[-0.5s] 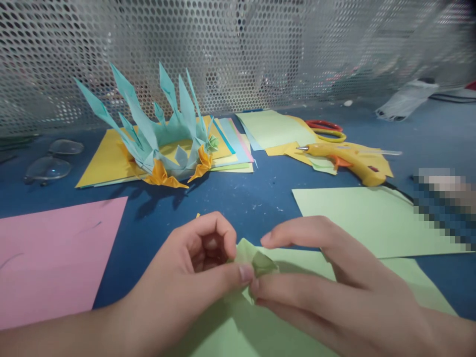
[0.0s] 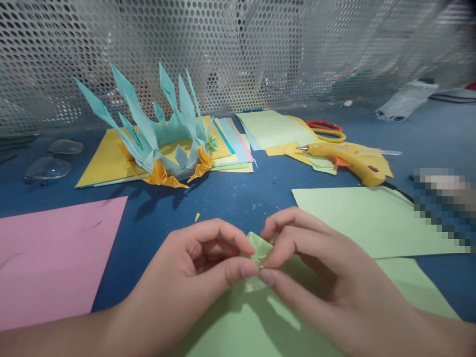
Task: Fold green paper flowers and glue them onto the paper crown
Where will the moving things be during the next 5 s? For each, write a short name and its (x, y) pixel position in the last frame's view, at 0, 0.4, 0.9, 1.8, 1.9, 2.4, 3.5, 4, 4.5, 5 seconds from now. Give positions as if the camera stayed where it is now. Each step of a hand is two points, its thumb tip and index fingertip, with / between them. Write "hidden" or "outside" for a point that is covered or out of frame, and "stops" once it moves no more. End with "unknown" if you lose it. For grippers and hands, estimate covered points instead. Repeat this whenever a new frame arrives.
small green origami flower: (257, 258) (257, 252) (256, 248) (263, 251) (263, 251) (267, 260) (264, 261) (259, 271) (255, 279) (260, 289)
left hand: (261, 262)/(254, 257) (254, 269)/(262, 259) (256, 268)/(270, 262) (252, 266)/(261, 263) (248, 265)/(261, 261) (255, 279)/(268, 281) (251, 275)/(283, 269) (252, 262)/(271, 300) (248, 259)/(272, 297) (249, 268)/(221, 318)
right hand: (270, 263)/(271, 279) (264, 262)/(269, 272) (267, 252)/(271, 267) (266, 262)/(257, 235) (265, 260)/(256, 234) (268, 269)/(255, 238) (282, 262)/(287, 265) (285, 259)/(252, 273) (277, 265)/(261, 276) (267, 289)/(262, 302)

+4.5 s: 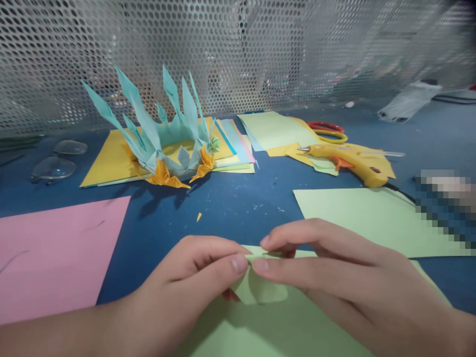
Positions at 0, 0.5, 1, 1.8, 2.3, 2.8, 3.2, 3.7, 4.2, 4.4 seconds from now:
small green origami flower: (257, 278) (262, 289) (264, 270) (255, 274) (255, 255) (253, 253) (251, 250) (253, 246) (253, 257) (253, 255)
left hand: (250, 258)/(273, 296) (250, 268)/(223, 316) (247, 260)/(227, 307) (259, 278)/(257, 311) (249, 266)/(262, 276) (249, 241)/(248, 243) (250, 241)/(247, 249) (250, 251)/(241, 255) (261, 271)/(229, 264) (262, 267)/(232, 271)
right hand: (278, 264)/(262, 275) (268, 288)/(263, 301) (258, 271)/(258, 264) (262, 267)/(262, 277) (281, 260)/(283, 277) (272, 258)/(260, 271) (267, 265)/(263, 278) (267, 258)/(275, 279) (275, 263)/(280, 272) (275, 260)/(277, 265)

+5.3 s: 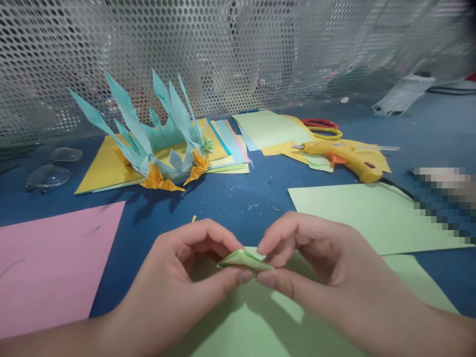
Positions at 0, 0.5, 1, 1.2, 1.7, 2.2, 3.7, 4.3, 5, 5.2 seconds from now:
small green origami flower: (245, 261) (240, 251) (245, 252) (245, 254) (243, 258) (241, 254) (247, 259) (246, 260) (244, 256) (244, 255)
left hand: (248, 271)/(242, 265) (249, 258)/(240, 234) (256, 271)/(253, 231) (252, 272)/(257, 237) (242, 271)/(261, 247) (251, 277)/(260, 224) (251, 275)/(246, 292) (240, 268)/(248, 294) (239, 263)/(235, 290) (236, 264)/(234, 291)
right hand: (260, 266)/(258, 258) (259, 263)/(251, 281) (269, 258)/(262, 275) (264, 258)/(262, 265) (265, 270)/(254, 281) (253, 269)/(254, 271) (268, 267)/(266, 302) (262, 272)/(262, 296) (261, 264)/(260, 285) (263, 267)/(255, 278)

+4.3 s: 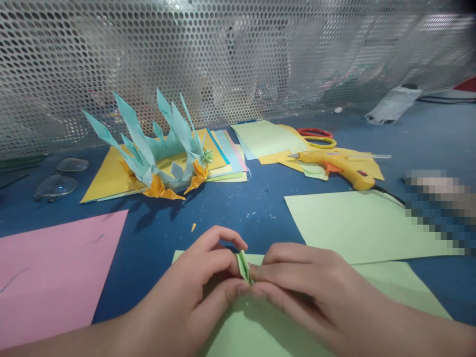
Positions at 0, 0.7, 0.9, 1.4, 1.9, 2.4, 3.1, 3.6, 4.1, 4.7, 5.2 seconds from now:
small green origami flower: (245, 268) (242, 263) (242, 263) (242, 270) (240, 270) (238, 271) (247, 299) (248, 273) (252, 256) (231, 239) (229, 247)
left hand: (238, 276)/(246, 301) (237, 270)/(233, 298) (234, 271)/(233, 298) (242, 289)/(248, 301) (257, 298)/(243, 302) (250, 284)/(243, 306) (251, 305)/(240, 326) (237, 280)/(227, 283) (233, 261)/(260, 256) (217, 249)/(232, 228) (213, 256)/(239, 238)
right hand: (260, 279)/(260, 304) (259, 272)/(258, 292) (260, 274)/(253, 285) (261, 279)/(264, 293) (254, 278)/(261, 291) (253, 281)/(256, 293) (249, 329)/(258, 292) (248, 284)/(257, 290) (244, 260)/(255, 264) (223, 234)/(239, 253) (221, 252)/(241, 260)

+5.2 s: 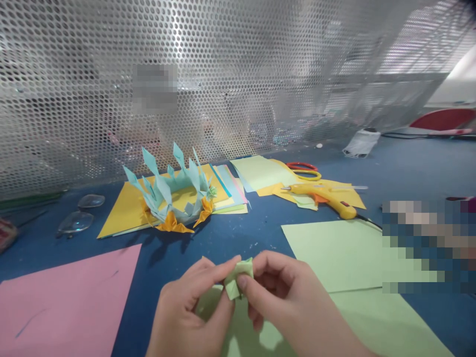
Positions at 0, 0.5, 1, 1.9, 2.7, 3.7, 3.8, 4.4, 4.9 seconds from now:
small green origami flower: (239, 278) hidden hidden (233, 266) (234, 267) (240, 275) (239, 271) (237, 298) (239, 275)
left hand: (224, 287)/(247, 268) (229, 297)/(251, 255) (223, 285)/(250, 239) (233, 271)/(249, 257) (232, 266)/(230, 251) (241, 288)/(245, 248) (242, 285)/(241, 245) (231, 288)/(267, 294) (245, 281)/(251, 247)
right hand: (232, 282)/(250, 290) (233, 278)/(251, 291) (226, 265)/(247, 279) (247, 266)/(234, 273) (246, 265)/(237, 273) (258, 272)/(252, 285) (257, 271)/(251, 282) (256, 294)/(252, 320) (260, 280)/(254, 299)

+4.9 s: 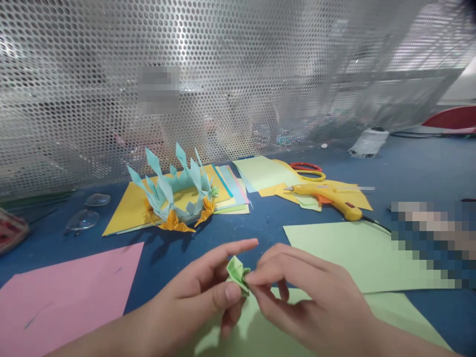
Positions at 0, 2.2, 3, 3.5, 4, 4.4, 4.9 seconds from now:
small green origami flower: (238, 275) (227, 325) (234, 307) (229, 292) (236, 285) stops
left hand: (243, 280)/(251, 247) (255, 298)/(244, 306) unknown

